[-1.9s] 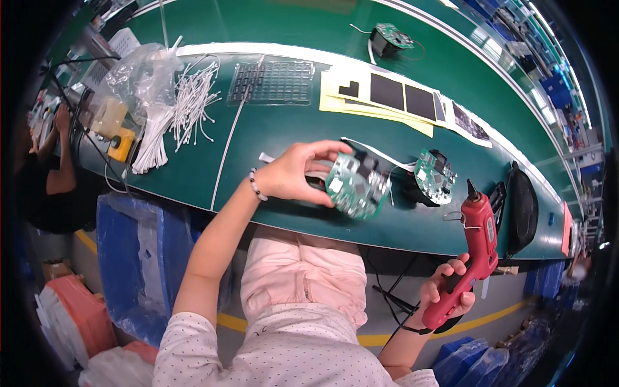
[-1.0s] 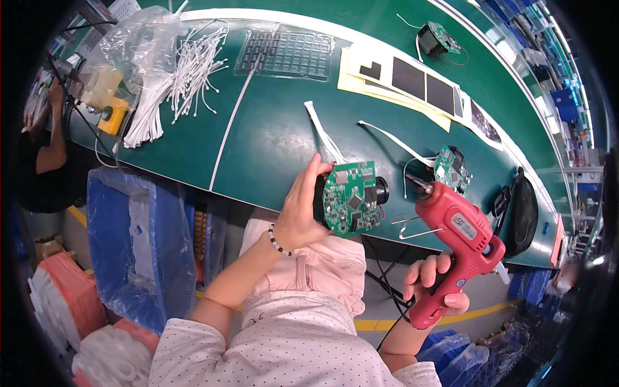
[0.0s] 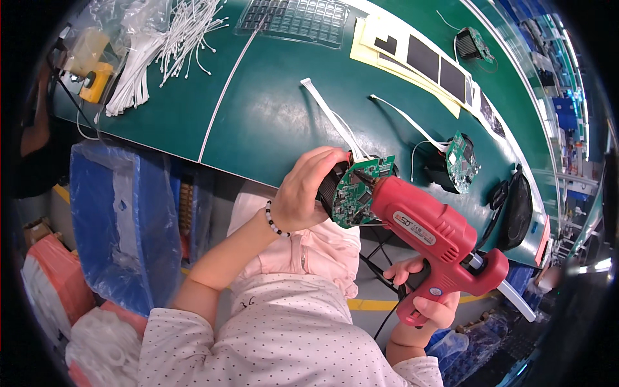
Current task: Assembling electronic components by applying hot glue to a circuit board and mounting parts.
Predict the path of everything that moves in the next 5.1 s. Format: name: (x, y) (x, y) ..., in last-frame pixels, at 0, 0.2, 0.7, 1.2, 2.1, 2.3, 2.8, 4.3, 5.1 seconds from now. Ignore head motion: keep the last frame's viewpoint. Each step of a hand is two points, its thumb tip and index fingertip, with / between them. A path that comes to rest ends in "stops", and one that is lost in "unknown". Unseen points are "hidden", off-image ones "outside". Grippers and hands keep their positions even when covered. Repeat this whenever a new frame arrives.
red hot glue gun: (437, 237) (438, 236) (438, 237) (441, 234) (444, 232) (445, 231) (439, 230) (445, 224) (445, 228)
right hand: (420, 305)/(416, 260) (421, 303)/(417, 258) (422, 305)/(419, 259) (423, 302)/(421, 257) (425, 299)/(424, 255) (426, 299)/(425, 252) (423, 298)/(419, 253) (427, 297)/(426, 249) (430, 299)/(427, 251)

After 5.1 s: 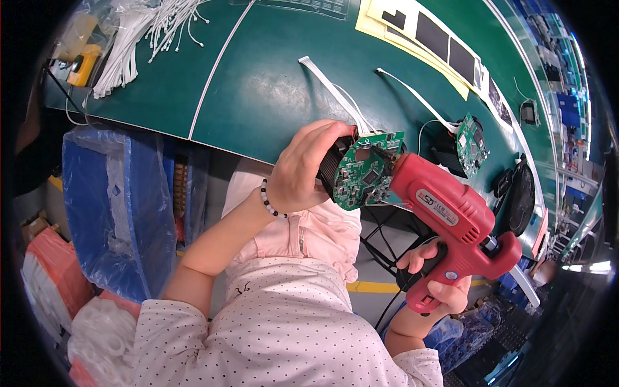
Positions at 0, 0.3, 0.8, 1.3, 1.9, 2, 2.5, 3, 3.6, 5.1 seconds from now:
red hot glue gun: (455, 214) (457, 211) (453, 211) (455, 213) (453, 215) (450, 216) (449, 215) (448, 215) (452, 188) (486, 266)
green circuit board module with ribbon cable: (362, 170) (362, 170) (361, 170) (360, 170) (360, 169) (361, 169) (360, 170) (360, 167) (357, 162) (499, 2)
right hand: (436, 289)/(434, 238) (435, 290)/(433, 241) (432, 294)/(430, 241) (436, 290)/(432, 242) (433, 295)/(430, 244) (432, 292)/(428, 242) (431, 291)/(429, 239) (433, 286)/(427, 239) (454, 250)/(445, 215) (466, 291)/(481, 270)

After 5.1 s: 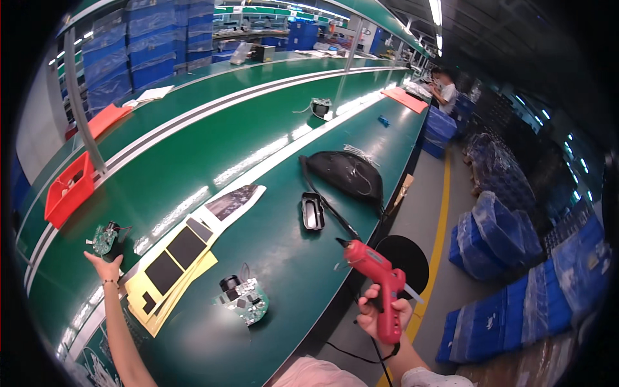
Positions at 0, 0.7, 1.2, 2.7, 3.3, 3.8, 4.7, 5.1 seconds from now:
red hot glue gun: (381, 276) (384, 291) (319, 326) (254, 308) (241, 311) (287, 324) (279, 360) (275, 364)
green circuit board module with ribbon cable: (246, 301) (244, 296) (234, 358) (223, 352) (217, 357) (202, 368) outside outside
left hand: (115, 253)/(86, 248) (253, 315)/(209, 273) (244, 371)/(200, 339) (238, 369)/(190, 347) (247, 351)/(190, 368) (233, 368)/(181, 381) outside outside
right hand: (399, 303)/(380, 287) (407, 324)/(385, 305) (362, 355)/(325, 349) (332, 337)/(294, 326) (327, 339)/(285, 324) (329, 355)/(299, 342) outside/(292, 372) outside/(285, 372)

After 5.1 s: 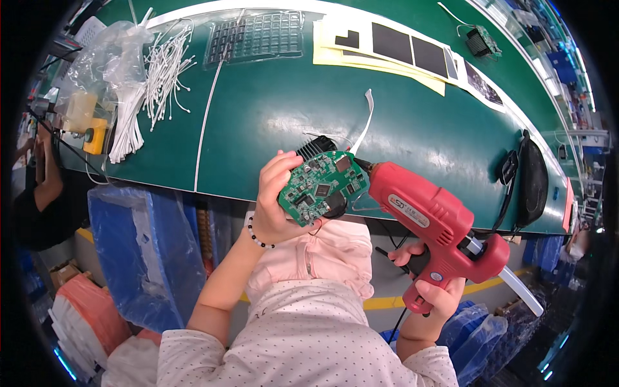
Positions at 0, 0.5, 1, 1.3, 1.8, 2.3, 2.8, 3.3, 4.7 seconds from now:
red hot glue gun: (435, 222) (430, 216) (430, 213) (429, 214) (428, 212) (430, 215) (431, 214) (431, 217) (435, 208)

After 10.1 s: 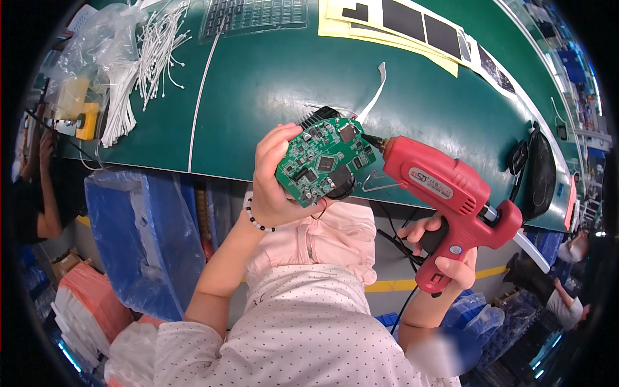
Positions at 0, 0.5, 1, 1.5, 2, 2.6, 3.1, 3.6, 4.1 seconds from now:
red hot glue gun: (451, 190) (456, 165) (439, 156) (432, 165) (432, 163) (549, 170) (522, 123) (515, 119) (527, 119)
green circuit board module with ribbon cable: (325, 161) (319, 148) (314, 144) (313, 144) (313, 143) (304, 144) (302, 143) (299, 145) (276, 95)
left hand: (335, 191)/(288, 142) (335, 189)/(277, 125) (335, 188)/(273, 121) (336, 188)/(273, 120) (334, 187)/(273, 119) (325, 187)/(264, 121) (324, 188)/(263, 121) (323, 191)/(259, 123) (316, 150)/(231, 65)
right hand: (444, 261)/(434, 218) (460, 231)/(433, 194) (453, 206)/(424, 178) (450, 211)/(420, 186) (453, 208)/(423, 184) (505, 189)/(518, 159) (498, 135)/(504, 115) (489, 131)/(492, 119) (432, 192)/(477, 182)

